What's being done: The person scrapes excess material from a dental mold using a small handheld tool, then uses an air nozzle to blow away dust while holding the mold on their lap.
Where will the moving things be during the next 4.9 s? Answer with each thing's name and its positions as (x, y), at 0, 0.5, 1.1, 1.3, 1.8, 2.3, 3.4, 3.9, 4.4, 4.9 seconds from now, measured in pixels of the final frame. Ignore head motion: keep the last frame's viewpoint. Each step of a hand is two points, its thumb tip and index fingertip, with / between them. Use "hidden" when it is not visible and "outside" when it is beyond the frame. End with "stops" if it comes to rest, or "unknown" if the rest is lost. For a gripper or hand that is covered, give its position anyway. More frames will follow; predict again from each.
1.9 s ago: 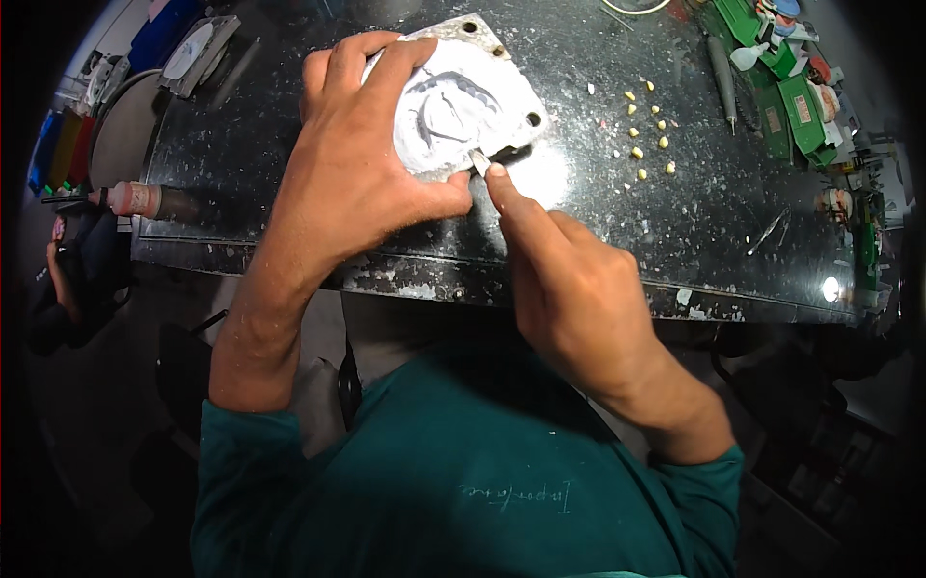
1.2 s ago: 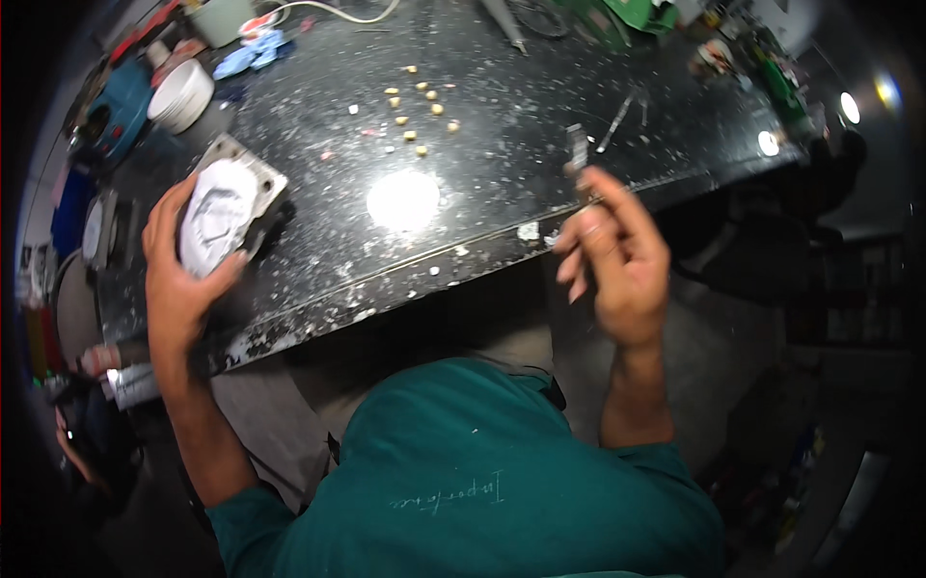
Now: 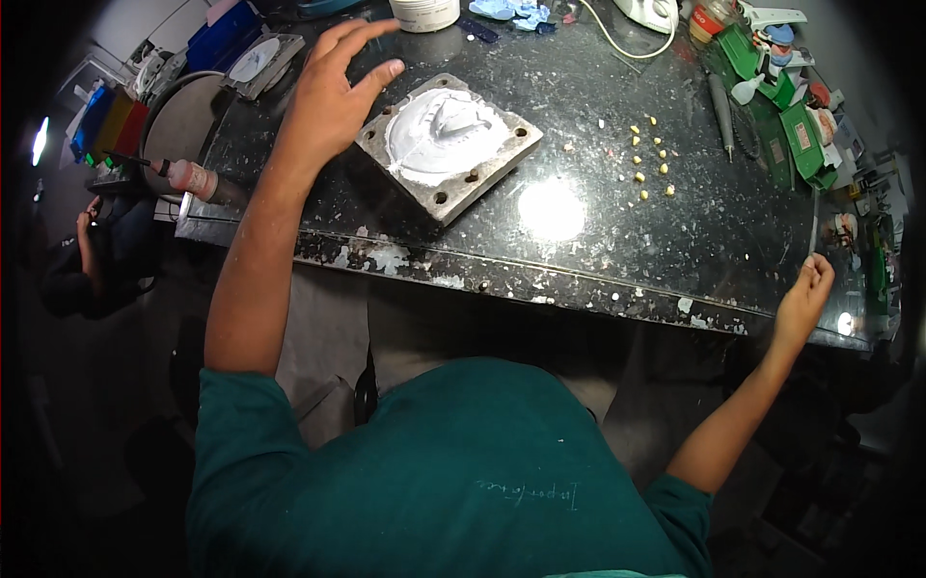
metal flask with white plaster dental mold: (447, 142) (447, 146) (428, 187) (431, 185) (430, 185) (434, 180) (436, 181) (449, 186) (439, 185) (444, 192)
long thin double-ended metal carver: (813, 243) (735, 266) (551, 266) (557, 246) (529, 245) (502, 255) (488, 260) (621, 173) (509, 255) (497, 227)
left hand: (392, 49)/(392, 33) (433, 82)/(432, 101) (371, 149)/(383, 161) (376, 148)/(396, 154) (384, 158)/(398, 158) (387, 160)/(397, 168) (391, 134)/(396, 154) (396, 138)/(401, 161) (393, 139)/(397, 161) (404, 144)/(403, 170)
right hand: (807, 257)/(800, 261) (744, 268)/(725, 233) (503, 235)/(491, 206) (498, 214)/(491, 182) (472, 212)/(479, 185) (469, 210)/(465, 191) (450, 208)/(452, 185) (531, 101)/(538, 72) (464, 216)/(473, 202) (447, 182)/(452, 160)

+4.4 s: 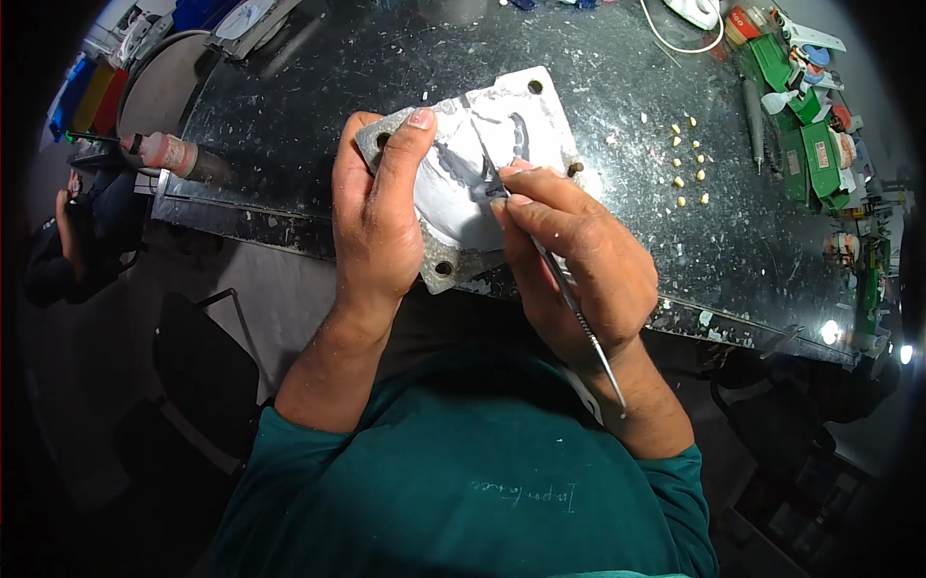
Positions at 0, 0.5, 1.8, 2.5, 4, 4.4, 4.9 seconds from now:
metal flask with white plaster dental mold: (472, 175) (480, 184) (491, 204) (489, 208) (479, 152) (467, 157) (466, 152)
long thin double-ended metal carver: (553, 269) (541, 233) (640, 239) (570, 261) (570, 284) (565, 276) (531, 278)
left hand: (414, 111)/(415, 137) (430, 119)/(423, 150) (442, 120)/(435, 153) (446, 123)/(435, 157) (467, 237)/(419, 216) (459, 242)/(382, 97) (467, 247)/(416, 74)
right hand: (499, 214)/(516, 202) (484, 173)/(496, 148) (578, 218)/(591, 200) (540, 231)/(550, 244) (513, 233)/(517, 224) (504, 244)/(502, 229) (485, 247)/(484, 225)

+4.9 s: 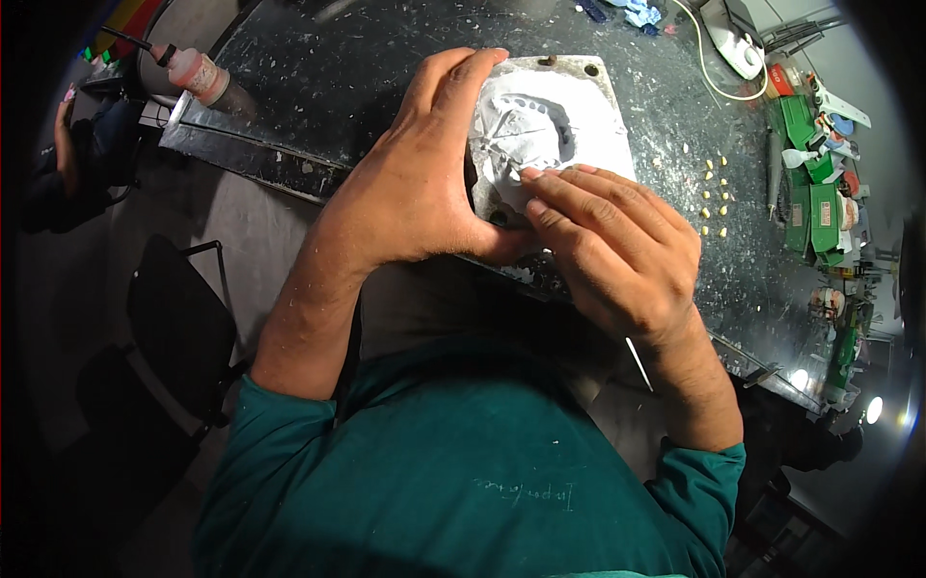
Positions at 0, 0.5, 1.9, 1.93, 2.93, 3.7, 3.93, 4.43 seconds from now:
metal flask with white plaster dental mold: (544, 142) (551, 156) (580, 179) (579, 179) (593, 200) (601, 197) stops
long thin double-ended metal carver: (584, 275) (637, 285) (649, 263) (648, 263) (680, 259) (769, 311) (729, 352) (630, 352)
left hand: (506, 235)/(500, 53) (514, 237)/(529, 63) (536, 271)/(568, 84) (536, 271)/(568, 84) (535, 274)/(592, 96) (356, 60)/(341, 136) (541, 189)/(523, 79) (545, 254)/(611, 117)
right hand: (543, 237)/(549, 215) (577, 231)/(587, 219) (586, 237)/(589, 219) (587, 236)/(589, 218) (625, 226)/(632, 217) (764, 304)/(729, 284) (718, 344)/(671, 312) (603, 310)/(616, 301)

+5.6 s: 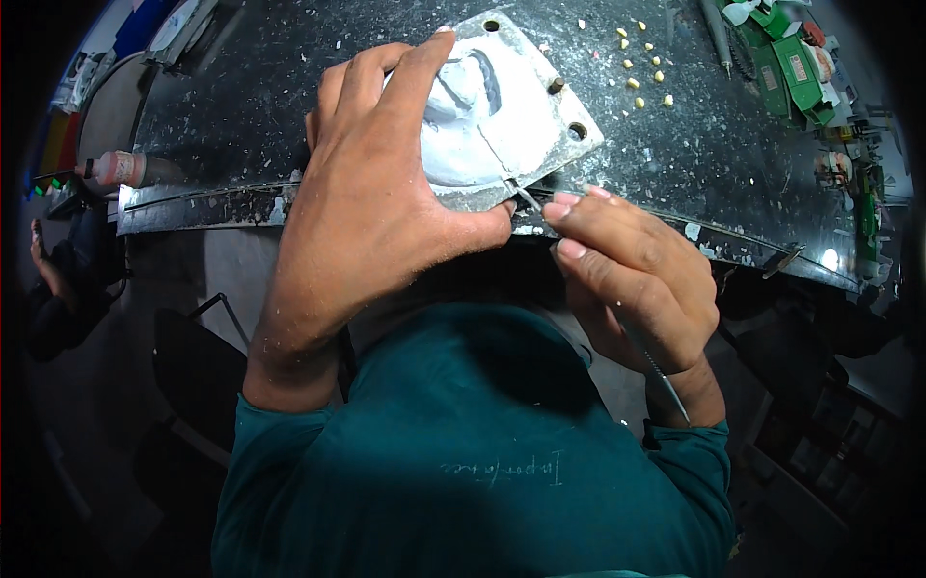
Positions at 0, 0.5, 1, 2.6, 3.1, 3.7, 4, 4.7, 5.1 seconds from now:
metal flask with white plaster dental mold: (489, 116) (484, 118) (467, 129) (462, 112) (406, 83) (406, 83) (406, 83) (421, 75) (456, 129)
long thin double-ended metal carver: (605, 292) (612, 283) (655, 283) (823, 273) hidden hidden hidden (609, 129) (620, 175)
left hand: (462, 201)/(458, 41) (451, 204)/(475, 44) (423, 222)/(470, 56) (410, 193)/(474, 28) (226, 136)/outside (86, 247)/(69, 226) (65, 222)/(55, 206) (358, 26)/(352, 54) (391, 55)/(399, 41)
right hand: (549, 259)/(558, 247) (552, 245)/(564, 245) (589, 231)/(593, 225) (806, 236)/(819, 163) unknown

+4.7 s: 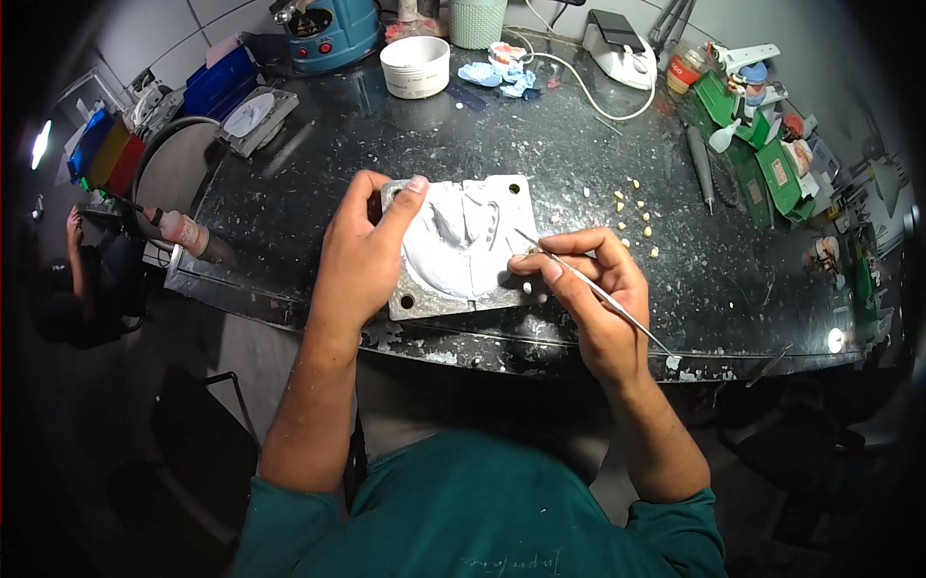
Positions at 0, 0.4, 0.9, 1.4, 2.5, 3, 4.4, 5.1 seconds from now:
metal flask with white plaster dental mold: (460, 246) (486, 298) (478, 301) (480, 297) (478, 300) (478, 310) (472, 296) (435, 297)
long thin double-ended metal carver: (596, 290) (600, 329) (567, 352) (570, 357) (561, 370) (588, 371) (561, 368) (525, 349)
left hand: (412, 187)/(404, 208) (440, 226)/(444, 210) (504, 302)/(440, 230) (503, 307)/(449, 230) (491, 289)/(433, 237) (499, 305)/(437, 242) (485, 294)/(424, 237) (409, 290)/(414, 244)
right hand: (548, 269)/(541, 248) (551, 308)/(556, 282) (525, 333)/(525, 320) (519, 330)/(526, 329) (516, 335)/(523, 321) (528, 337)/(531, 323) (509, 322)/(510, 306) (472, 319)/(478, 297)

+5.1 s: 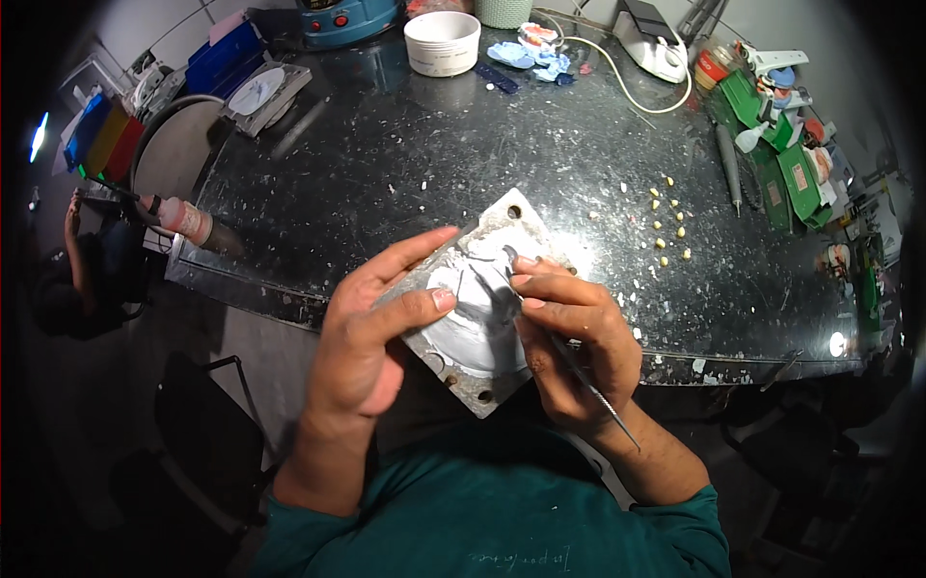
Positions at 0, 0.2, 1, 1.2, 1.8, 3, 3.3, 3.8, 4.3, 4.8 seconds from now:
metal flask with white plaster dental mold: (477, 301) (471, 302) (514, 266) (513, 266) (517, 268) (523, 263) (524, 262) (523, 264) (525, 274) (518, 274)
long thin double-ended metal carver: (572, 358) (572, 330) (556, 368) (579, 359) (601, 343) (595, 336) (593, 336) (607, 322) (617, 279) (624, 320)
left hand: (447, 291)/(447, 236) (433, 295)/(448, 233) (482, 316)/(464, 209) (480, 312)/(464, 211) (494, 315)/(462, 209) (531, 314)/(472, 213) (537, 317)/(471, 213) (541, 315)/(477, 213) (542, 314)/(496, 214) (538, 304)/(500, 217)
right hand: (513, 324)/(526, 303) (503, 291)/(512, 265) (504, 331)/(501, 311) (515, 334)/(506, 314) (520, 335)/(522, 318) (543, 321)/(528, 307) (536, 311)/(523, 305) (540, 297)/(525, 287) (558, 303)/(543, 284) (555, 305)/(541, 297)

